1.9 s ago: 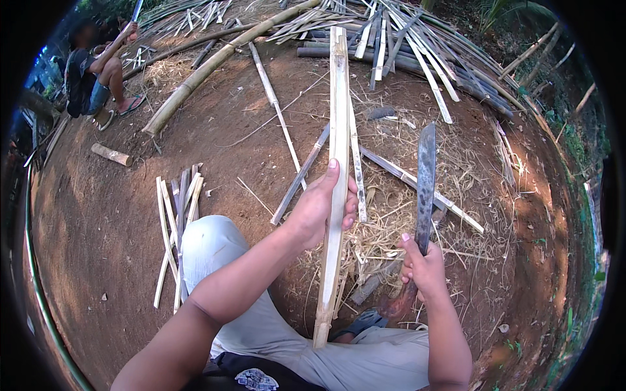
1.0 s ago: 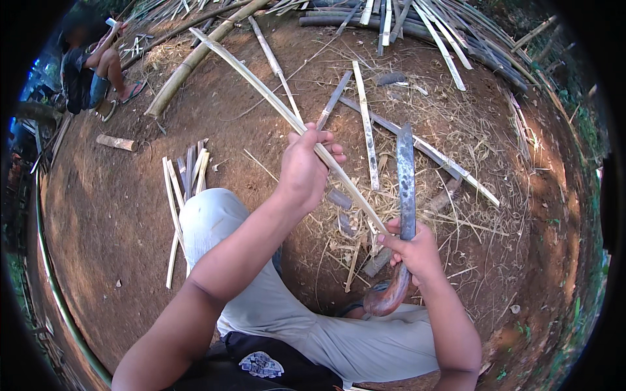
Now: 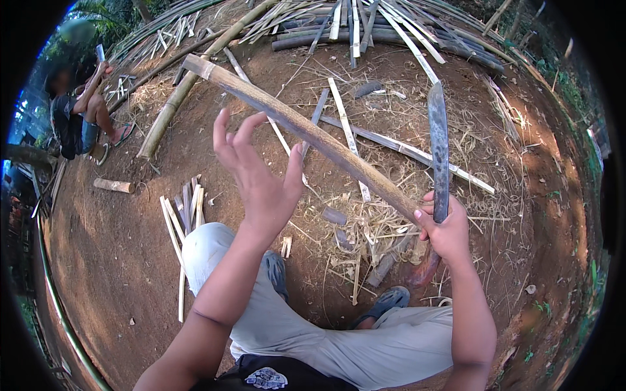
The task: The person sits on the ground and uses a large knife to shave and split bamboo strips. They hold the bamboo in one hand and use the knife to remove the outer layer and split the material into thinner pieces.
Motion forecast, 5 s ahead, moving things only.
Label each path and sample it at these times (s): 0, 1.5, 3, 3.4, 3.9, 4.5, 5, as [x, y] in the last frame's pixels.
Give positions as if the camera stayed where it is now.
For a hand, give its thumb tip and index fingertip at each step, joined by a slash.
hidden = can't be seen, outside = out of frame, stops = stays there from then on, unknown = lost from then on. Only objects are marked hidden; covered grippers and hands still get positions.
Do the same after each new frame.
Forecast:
large machete knife: [441, 184] [433, 150] [428, 161] [376, 215] [494, 150] [465, 152] [427, 158]
wide split bamboo strip: [323, 142] [401, 193] [401, 187] [391, 193] [411, 217] [420, 209] [411, 192]
left hand: [295, 149]/[257, 115] [362, 243]/[351, 244] [356, 252]/[352, 239] [357, 255]/[350, 240] [352, 277]/[348, 259] [374, 258]/[364, 282] [387, 227]/[389, 255]
right hand: [417, 214]/[426, 200] [446, 186]/[452, 193] [451, 190]/[452, 191] [423, 200]/[423, 205] [485, 185]/[486, 184] [454, 177]/[452, 187] [417, 201]/[419, 223]

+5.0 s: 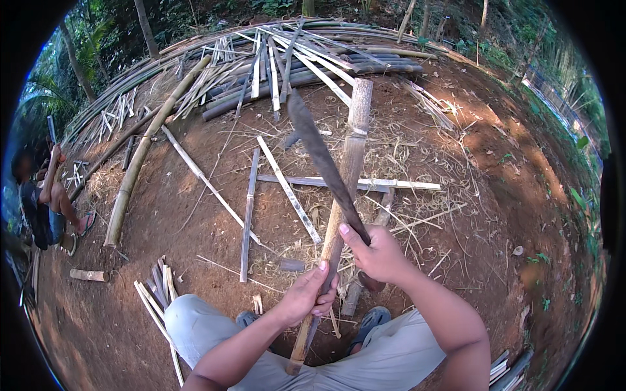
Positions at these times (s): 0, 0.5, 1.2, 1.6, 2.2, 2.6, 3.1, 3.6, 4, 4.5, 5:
large machete knife: [339, 191] [393, 142] [411, 151] [415, 157] [396, 167] [372, 182] [396, 159] [407, 156] [385, 173] [370, 213] [398, 148]
wide split bamboo strip: [337, 225] [342, 246] [356, 254] [360, 260] [357, 259] [359, 258] [362, 257] [365, 260] [363, 258] [362, 251] [367, 244]
left hand: [324, 262]/[337, 285] [328, 282]/[329, 309] [337, 287]/[337, 314] [351, 299]/[342, 319] [355, 311]/[341, 318] [357, 313]/[343, 319] [358, 317]/[340, 325] [358, 318]/[343, 327] [357, 321]/[338, 332] [349, 322]/[329, 331] [345, 332]/[324, 340]
right hand: [340, 232]/[352, 249] [381, 179]/[407, 190] [415, 169]/[417, 184] [424, 165]/[423, 187] [408, 168]/[414, 187] [392, 190]/[401, 201] [407, 173]/[411, 185] [409, 173]/[416, 189] [411, 173]/[421, 191] [405, 205]/[417, 218] [408, 172]/[429, 191]

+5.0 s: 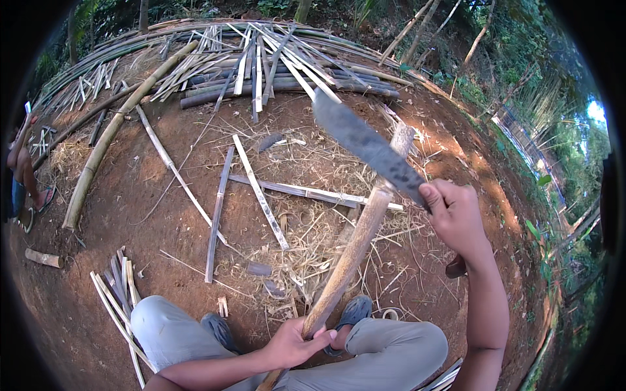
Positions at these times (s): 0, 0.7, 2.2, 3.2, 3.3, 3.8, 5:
large machete knife: [401, 176] [390, 164] [401, 161] [355, 221] [360, 219] [416, 203] [405, 189]
wide split bamboo strip: [354, 254] [351, 257] [352, 259] [333, 255] [334, 254] [343, 261] [354, 256]
left hand: [333, 334]/[313, 342] [331, 335]/[312, 342] [329, 334]/[316, 338] [320, 321]/[311, 338] [319, 321]/[311, 338] [322, 316]/[309, 340] [325, 323]/[308, 346]
right hand: [408, 197]/[420, 213] [406, 197]/[419, 211] [406, 185]/[418, 201] [370, 238]/[380, 249] [371, 237]/[379, 248] [421, 222]/[419, 233] [411, 207]/[417, 220]

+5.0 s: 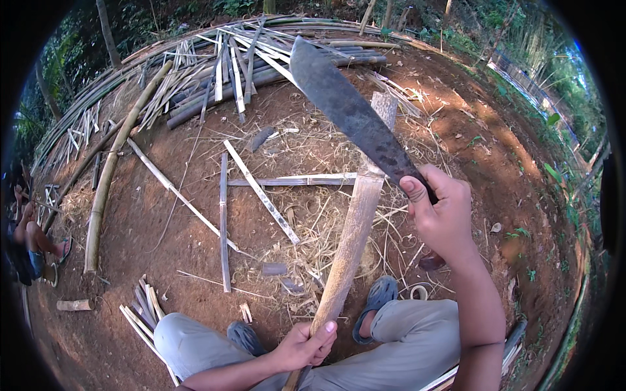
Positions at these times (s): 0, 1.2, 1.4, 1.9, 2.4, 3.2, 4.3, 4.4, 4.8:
large machete knife: [389, 159] [371, 166] [374, 168] [384, 182] [396, 196] [292, 235] [247, 319] [251, 319] [237, 311]
wide split bamboo strip: [352, 244] [347, 250] [346, 250] [350, 253] [237, 199] [247, 212] [171, 352] stops
left hand: [330, 323]/[317, 348] [332, 323]/[321, 347] [330, 320]/[319, 342] [335, 320]/[325, 341] [259, 254]/[270, 279] [138, 280]/[136, 237] [116, 368]/[176, 330] outside/[177, 343] outside/[174, 376]
right hand: [400, 180]/[413, 193] [376, 182]/[395, 192] [380, 186]/[398, 196] [391, 196]/[403, 209] [377, 210]/[390, 223] [273, 267]/[287, 246] [285, 350]/[264, 319] [291, 357]/[265, 319] [302, 357]/[263, 325]

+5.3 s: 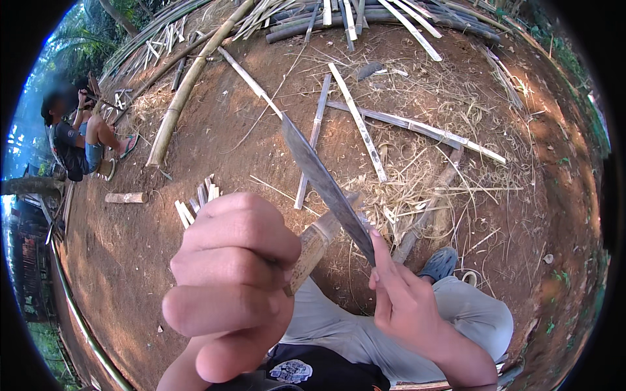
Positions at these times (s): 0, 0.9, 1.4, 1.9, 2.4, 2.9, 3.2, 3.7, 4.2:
large machete knife: [352, 227] [361, 233] [342, 239] [339, 241] [344, 241] [339, 245] [343, 241] [362, 231] [350, 244]
wide split bamboo strip: [321, 233] [317, 227] [311, 243] [312, 249] [314, 258] [315, 260] [316, 263] [319, 253] [324, 251]
left hand: outside/[269, 307] [174, 352]/[252, 284] [173, 341]/[252, 274] [168, 333]/[258, 271] [187, 325]/[259, 265] [175, 333]/[257, 285] [210, 346]/[264, 287] [210, 334]/[268, 289] [213, 376]/[256, 312]
right hand: [387, 284]/[376, 232] [379, 305]/[389, 271] [381, 311]/[381, 270] [377, 299]/[367, 256] [381, 296]/[367, 253] [382, 300]/[371, 257] [384, 301]/[376, 261] [390, 285]/[386, 242] [382, 299]/[371, 259]

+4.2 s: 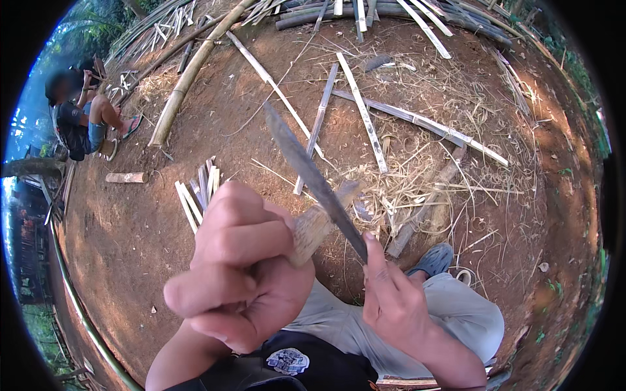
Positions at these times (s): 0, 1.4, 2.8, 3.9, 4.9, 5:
large machete knife: [345, 227] [339, 236] [354, 229] [366, 156] [386, 142] [386, 140]
wide split bamboo strip: [316, 223] [302, 251] [304, 221] [330, 124] [375, 109] [378, 107]
left hand: [194, 344]/[244, 282] [224, 340]/[258, 280] [202, 302]/[227, 255] unknown
right hand: [375, 286]/[366, 243] [380, 282]/[380, 249] [379, 279]/[376, 240] [328, 202]/[350, 195] [350, 170]/[365, 176] [351, 170]/[366, 174]

